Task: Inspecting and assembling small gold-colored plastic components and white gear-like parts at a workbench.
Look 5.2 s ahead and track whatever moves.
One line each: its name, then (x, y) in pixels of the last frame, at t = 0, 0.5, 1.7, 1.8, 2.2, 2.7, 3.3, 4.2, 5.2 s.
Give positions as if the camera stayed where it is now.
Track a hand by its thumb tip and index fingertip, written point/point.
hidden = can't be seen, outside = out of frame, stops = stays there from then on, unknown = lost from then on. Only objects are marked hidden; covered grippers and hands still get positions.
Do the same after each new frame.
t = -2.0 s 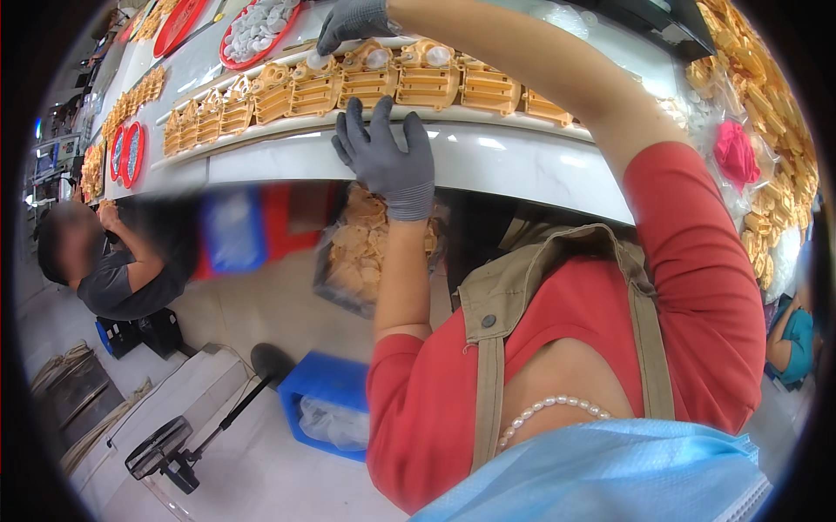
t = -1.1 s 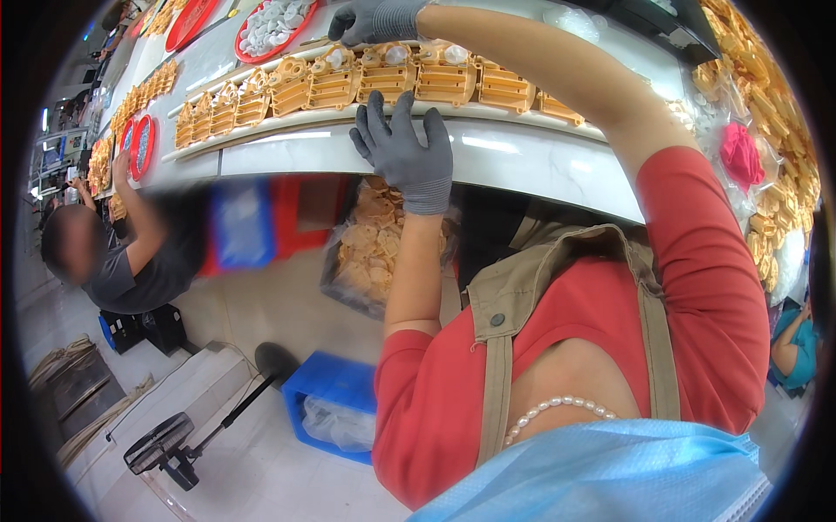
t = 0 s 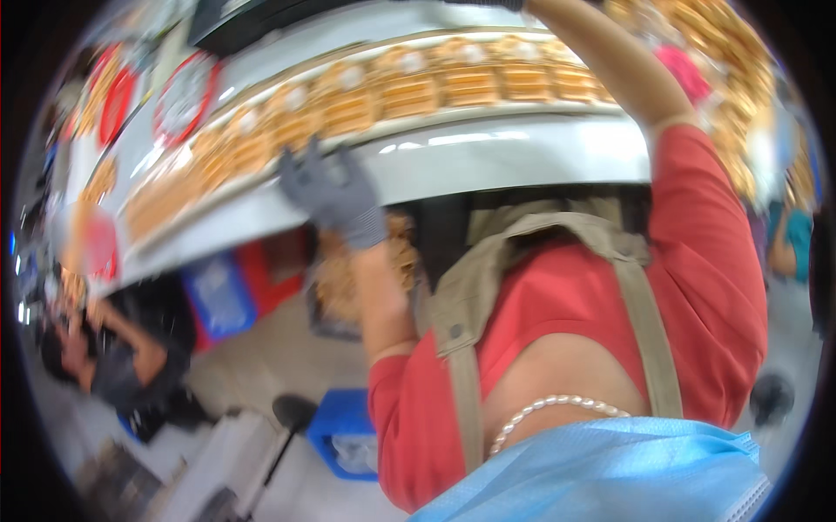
left hand: (340, 146)/(314, 138) (325, 153)/(305, 143) (327, 150)/(305, 141) (328, 151)/(306, 141) (327, 151)/(307, 142) (331, 150)/(311, 140) (270, 161)/(236, 169) (221, 173)/(205, 178) (196, 191)/(195, 190)
right hand: outside (601, 31)/(605, 24) outside outside outside outside (210, 119)/(217, 116) (206, 129)/(205, 121) (620, 35)/(615, 31)

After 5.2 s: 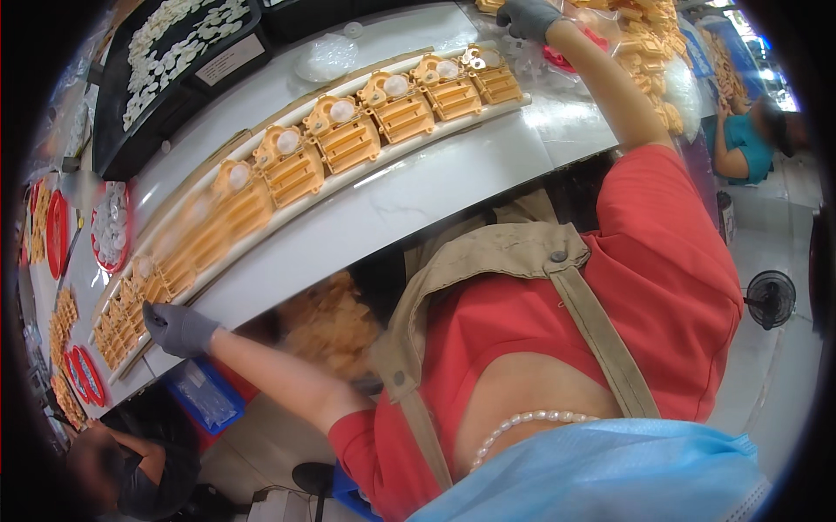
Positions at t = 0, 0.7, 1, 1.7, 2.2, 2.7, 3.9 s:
translucent white plastic gear: hidden hidden hidden (342, 42) (319, 38) (323, 15) (56, 220)
left hand: (148, 306)/(147, 304) (150, 312)/(148, 310) (151, 302)/(147, 301) (153, 301)/(148, 300) (158, 301)/(153, 299) (159, 295)/(153, 294) (164, 287)/(155, 285)
right hand: (505, 22)/(500, 19) (498, 20)/(497, 17) (396, 18)/(386, 23) (348, 37)/(347, 30) (333, 33)/(331, 30) (338, 20)/(338, 20) (67, 209)/(68, 227)

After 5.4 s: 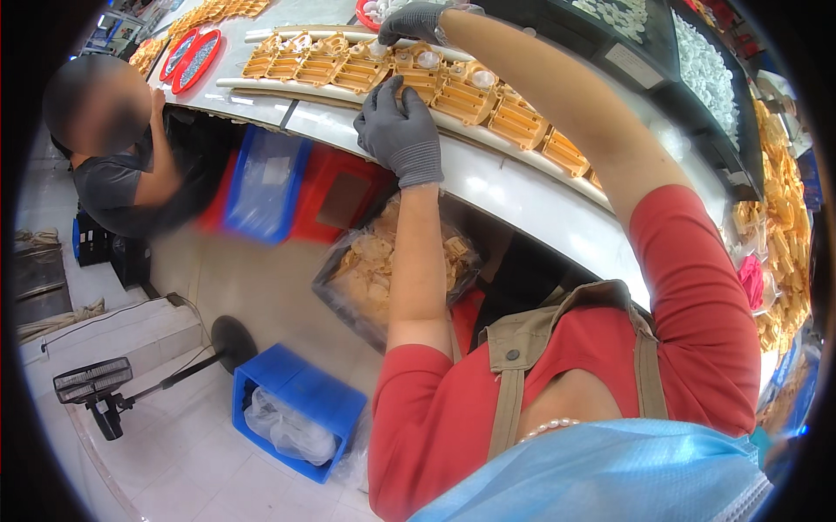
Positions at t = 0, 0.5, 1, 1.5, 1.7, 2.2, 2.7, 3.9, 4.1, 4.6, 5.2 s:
handful of white shafted gears: hidden hidden hidden hidden hidden hidden hidden (707, 73) (698, 68) (664, 100) (481, 85)
left hand: (408, 90)/(396, 80) (401, 97)/(389, 87) (409, 91)/(397, 79) (415, 86)/(403, 75) (387, 97)/(375, 86) (374, 96)/(365, 87) (368, 93)/(358, 87) (707, 47)/(712, 55) (693, 43)/(704, 50) (662, 68)/(673, 71) (450, 61)/(471, 54)
right hand: (383, 48)/(386, 38) (374, 42)/(369, 28) (373, 47)/(376, 45) (388, 12)/(386, 5) outside (663, 73)/(670, 53) (649, 86)/(648, 79) (719, 58)/(708, 51) (720, 72)/(710, 57) (696, 105)/(695, 92) (505, 60)/(482, 31)

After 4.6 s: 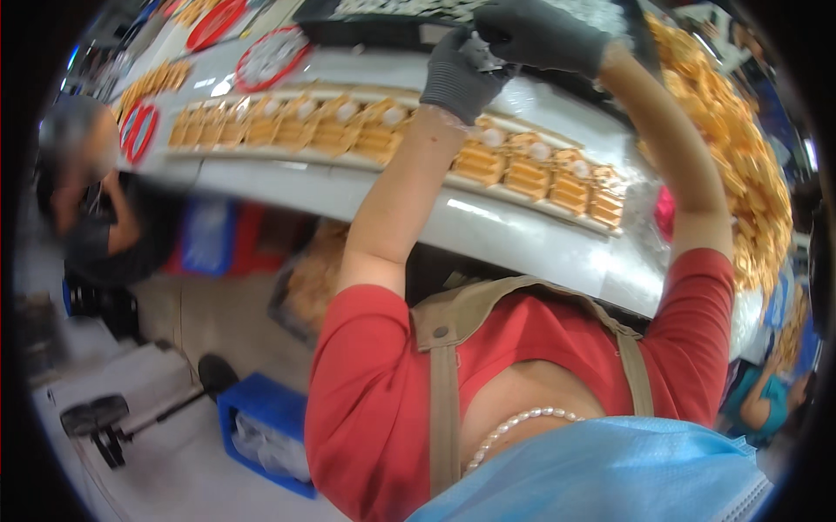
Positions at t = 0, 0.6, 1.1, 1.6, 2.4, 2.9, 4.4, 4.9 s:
handful of white shafted gears: (481, 55) (307, 115) (245, 150) (244, 146) (261, 134) (286, 144) (270, 143) (312, 137)
white gear with shaft: hidden hidden hidden hidden (242, 121) (276, 98) hidden (264, 104)
left hand: (464, 26)/(484, 22) (278, 107)/(298, 93) (217, 152)/(229, 136) (215, 147)/(231, 130) (232, 129)/(248, 118) (252, 136)/(278, 118) (240, 138)/(261, 122) (279, 125)/(294, 122)
right hand: (495, 41)/(491, 29) (298, 94)/(285, 77) (256, 94)/(242, 91) (255, 96)/(244, 100) (249, 118)/(238, 121) (293, 101)/(287, 92) (263, 109)/(256, 107) (328, 115)/(320, 108)

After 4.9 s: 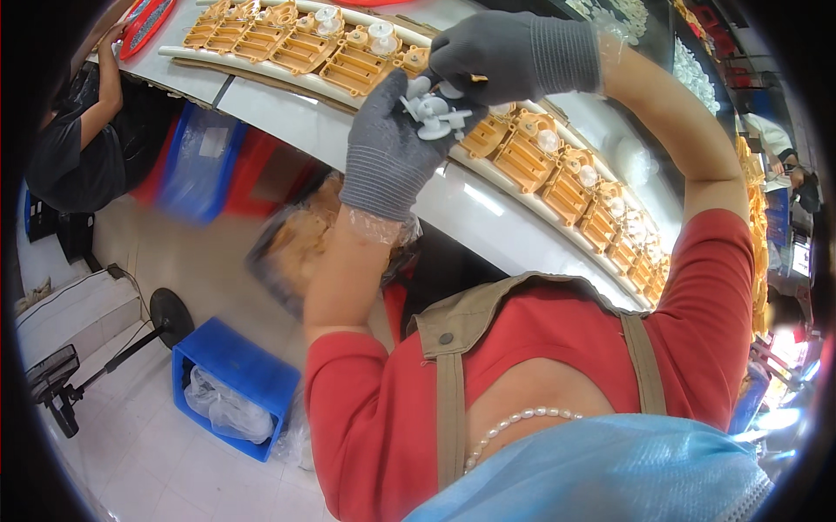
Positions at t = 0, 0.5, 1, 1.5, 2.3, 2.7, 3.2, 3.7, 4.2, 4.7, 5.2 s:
handful of white shafted gears: (434, 111) (424, 134) (426, 135) (427, 134) (506, 143) (526, 160) (531, 192) (484, 181) (485, 181) (480, 179) (474, 177)
white gear with shaft: (448, 89) (443, 43) (437, 54) stops
white gear with shaft: hidden hidden hidden hidden hidden (499, 101) (536, 123) (502, 77) (490, 81) stops
left hand: (389, 71)/(417, 79) (387, 90)/(430, 91) (387, 89)/(431, 93) (392, 90)/(426, 99) (489, 99)/(510, 99) (526, 130)/(540, 121) (526, 143)/(552, 147) (458, 129)/(497, 131) (458, 128)/(496, 129) (452, 127)/(491, 128) (446, 126)/(483, 129)
right hand: (471, 96)/(463, 80) (456, 49)/(446, 33) (452, 58)/(437, 46) (449, 54)/(436, 45) (507, 109)/(491, 97) (526, 107)/(514, 90) (552, 131)/(537, 115) (515, 84)/(497, 64) (503, 88)/(481, 72) (497, 88)/(489, 73) (493, 83)/(493, 70)

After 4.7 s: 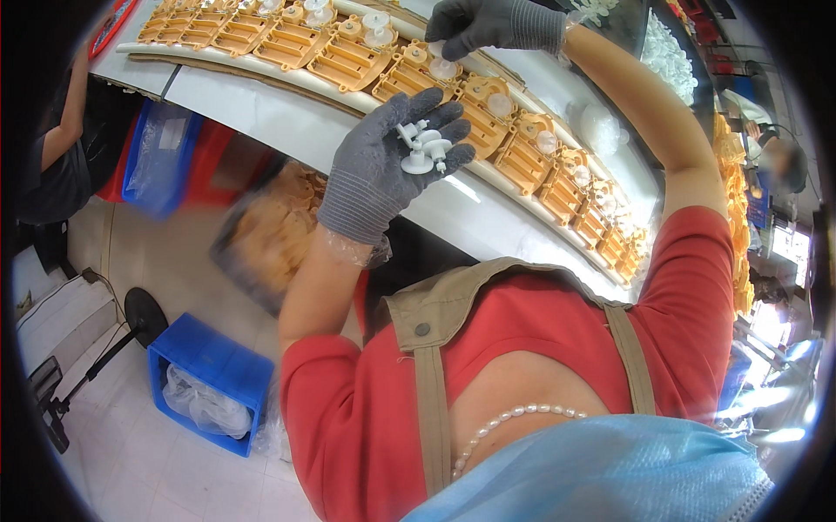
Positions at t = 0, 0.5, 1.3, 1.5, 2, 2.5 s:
handful of white shafted gears: (425, 147) (418, 146) (419, 144) (421, 132) (439, 112) (499, 159)
left hand: (393, 94)/(437, 94) (386, 93)/(429, 95) (388, 91)/(429, 94) (381, 88)/(430, 88) (395, 72)/(446, 65) (499, 130)/(519, 130)
right hand: (446, 54)/(439, 39) (441, 48)/(443, 36) (442, 42)/(447, 33) (448, 32)/(449, 20) (492, 141)/(476, 110) (539, 152)/(551, 136)

